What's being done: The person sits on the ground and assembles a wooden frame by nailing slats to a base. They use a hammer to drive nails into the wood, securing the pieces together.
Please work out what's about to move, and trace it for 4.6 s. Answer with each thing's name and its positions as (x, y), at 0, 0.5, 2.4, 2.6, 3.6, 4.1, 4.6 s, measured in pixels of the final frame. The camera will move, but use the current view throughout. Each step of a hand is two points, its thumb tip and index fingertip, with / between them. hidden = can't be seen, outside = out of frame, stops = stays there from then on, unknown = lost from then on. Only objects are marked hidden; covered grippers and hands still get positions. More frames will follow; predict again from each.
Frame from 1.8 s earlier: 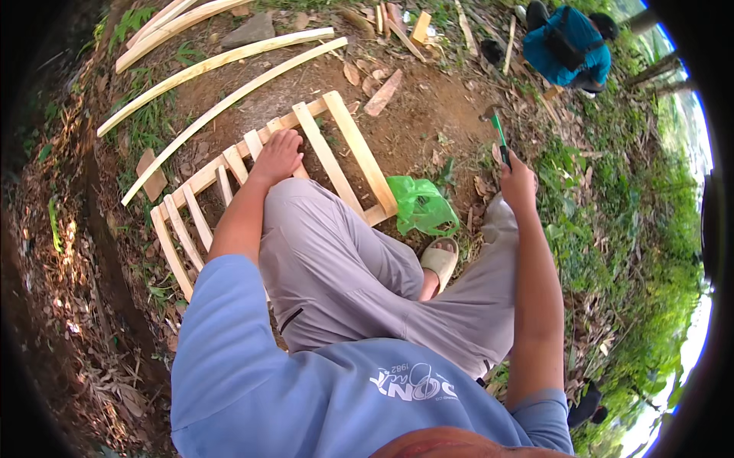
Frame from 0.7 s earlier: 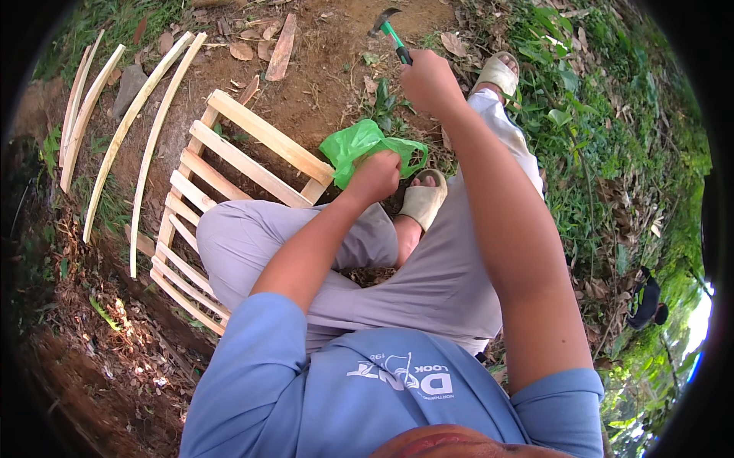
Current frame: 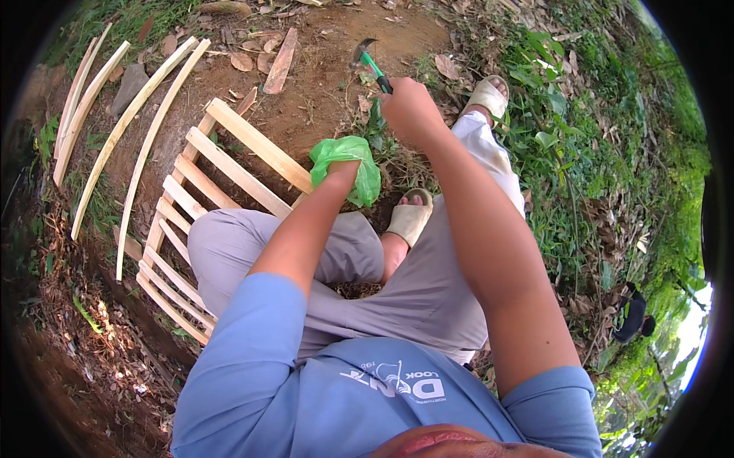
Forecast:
claw hammer with green and black handle: (374, 68) (378, 75) (357, 66) (350, 66) (384, 60) stops
green plastic bag: (345, 164) (353, 165) (348, 166) (356, 179) stops
left hand: (354, 165)/(354, 156) (362, 180)/(363, 178) (367, 175)/(363, 175) (369, 152)/(364, 157) unknown
right hand: (388, 103)/(391, 101) (391, 97)/(397, 101) (361, 101)/(370, 101) (352, 107)/(368, 102) (369, 102)/(386, 97) (371, 99)/(383, 99) (375, 100)/(384, 105)

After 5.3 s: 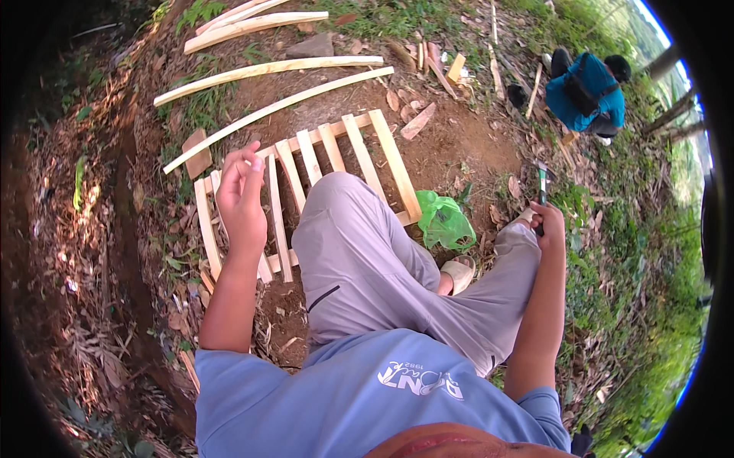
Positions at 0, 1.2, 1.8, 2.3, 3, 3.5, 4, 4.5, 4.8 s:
claw hammer with green and black handle: (542, 187) (555, 213) (541, 201) (537, 200) (542, 204) (540, 200) (542, 202) (544, 205) (546, 207)
wide pale wooden slat: (311, 159) (311, 159) (311, 159) (311, 159) (311, 159) (311, 159) (311, 159) (311, 159) (320, 190)
left hand: (257, 164)/(257, 184) (307, 194)/(284, 187) (285, 207)/(268, 194) (277, 200)/(260, 189) (267, 184)/(260, 187) (308, 196)/(288, 184) (298, 199)/(284, 186) (305, 194)/(287, 180) (328, 189)/(304, 175)
right hand: (530, 203)/(533, 201) (548, 224)/(548, 224) (534, 214)/(535, 212) (531, 213)/(532, 210) (536, 218)/(539, 218) (532, 217)/(533, 213) (535, 217)/(536, 215) (537, 221)/(539, 219) (539, 221)/(541, 220)

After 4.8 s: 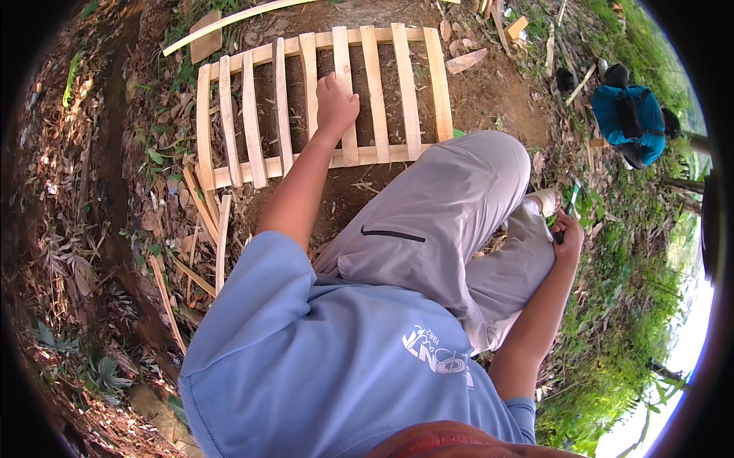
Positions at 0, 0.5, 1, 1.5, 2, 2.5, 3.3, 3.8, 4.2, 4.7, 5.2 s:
left hand: (355, 96)/(331, 74) (356, 96)/(330, 80) (354, 97)/(332, 81) (354, 96)/(332, 80) (353, 96)/(331, 80) (354, 96)/(332, 80) (359, 104)/(333, 83) (358, 172)/(362, 131) (354, 169)/(357, 141) stops

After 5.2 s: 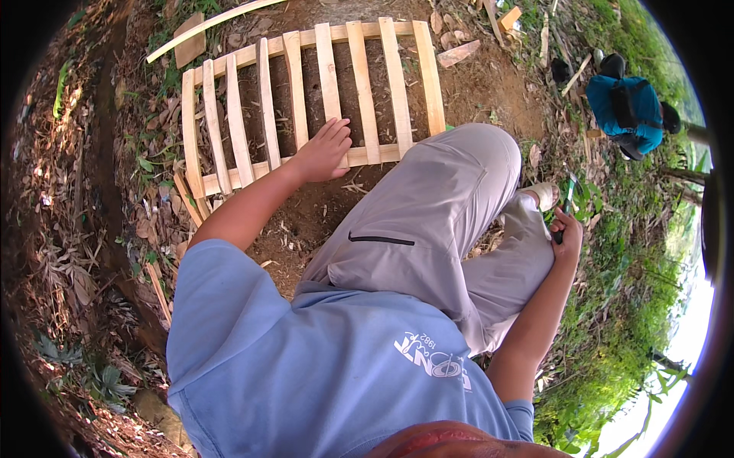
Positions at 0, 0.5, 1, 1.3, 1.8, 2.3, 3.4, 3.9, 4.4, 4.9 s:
left hand: (346, 170)/(346, 142) (346, 169)/(346, 142) (345, 169)/(345, 142) (345, 169)/(345, 142) (345, 168)/(344, 142) (344, 168)/(343, 142) (351, 152)/(349, 121) (339, 97)/(315, 75) stops

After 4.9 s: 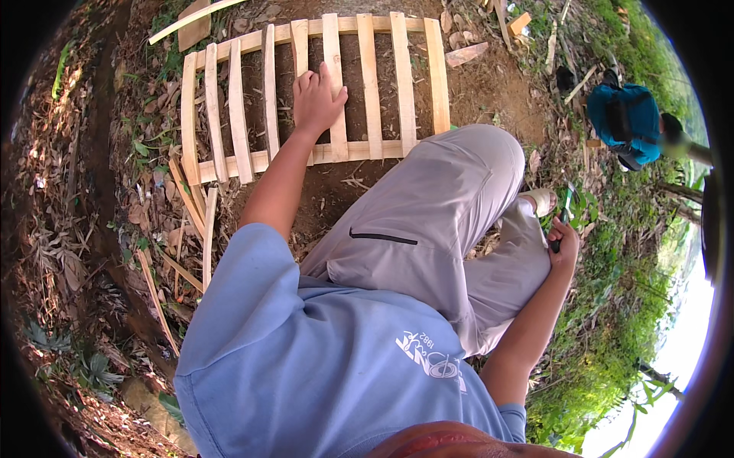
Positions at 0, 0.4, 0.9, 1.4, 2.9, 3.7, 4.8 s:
claw hammer with green and black handle: (567, 204) (566, 205) (567, 207) (565, 199) (563, 192) (564, 188) (412, 24)
left hand: (343, 90)/(321, 65) (345, 88)/(319, 63) (349, 168)/(354, 131) (348, 163)/(349, 139) (348, 165)/(350, 140) (355, 112)/(347, 84) (343, 108)/(344, 83)
right hand: (556, 218)/(558, 213) (557, 220)/(558, 216) (557, 221)/(558, 218) (555, 214)/(556, 212) (554, 209)/(555, 204) (553, 205)/(555, 201) (400, 63)/(409, 54)

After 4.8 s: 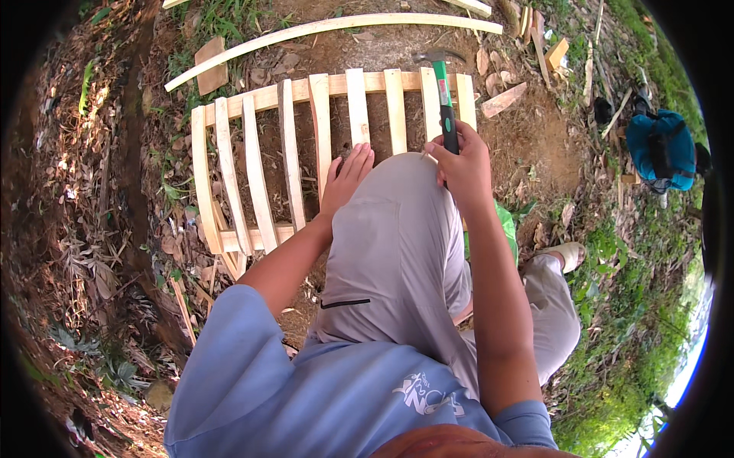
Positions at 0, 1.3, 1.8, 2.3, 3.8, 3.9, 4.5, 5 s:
claw hammer with green and black handle: (444, 92) (362, 45) (387, 44) (390, 45) (391, 47) (392, 47) (399, 40) (377, 55)
small metal nail: hidden hidden (363, 91) (363, 88) (352, 71) stops
left hand: (370, 180)/(371, 151) (360, 166)/(367, 155) (365, 97)/(358, 91) (356, 86)/(356, 84) (350, 68)/(349, 62) (350, 68)/(349, 62) (351, 72)/(348, 57) (351, 70)/(331, 52)
right hand: (430, 144)/(441, 128) (358, 89)/(371, 70) (364, 82)/(380, 70) (364, 77)/(380, 69) (373, 79)/(393, 73) (374, 79)/(394, 74) (388, 72)/(401, 70) (405, 78)/(410, 79)

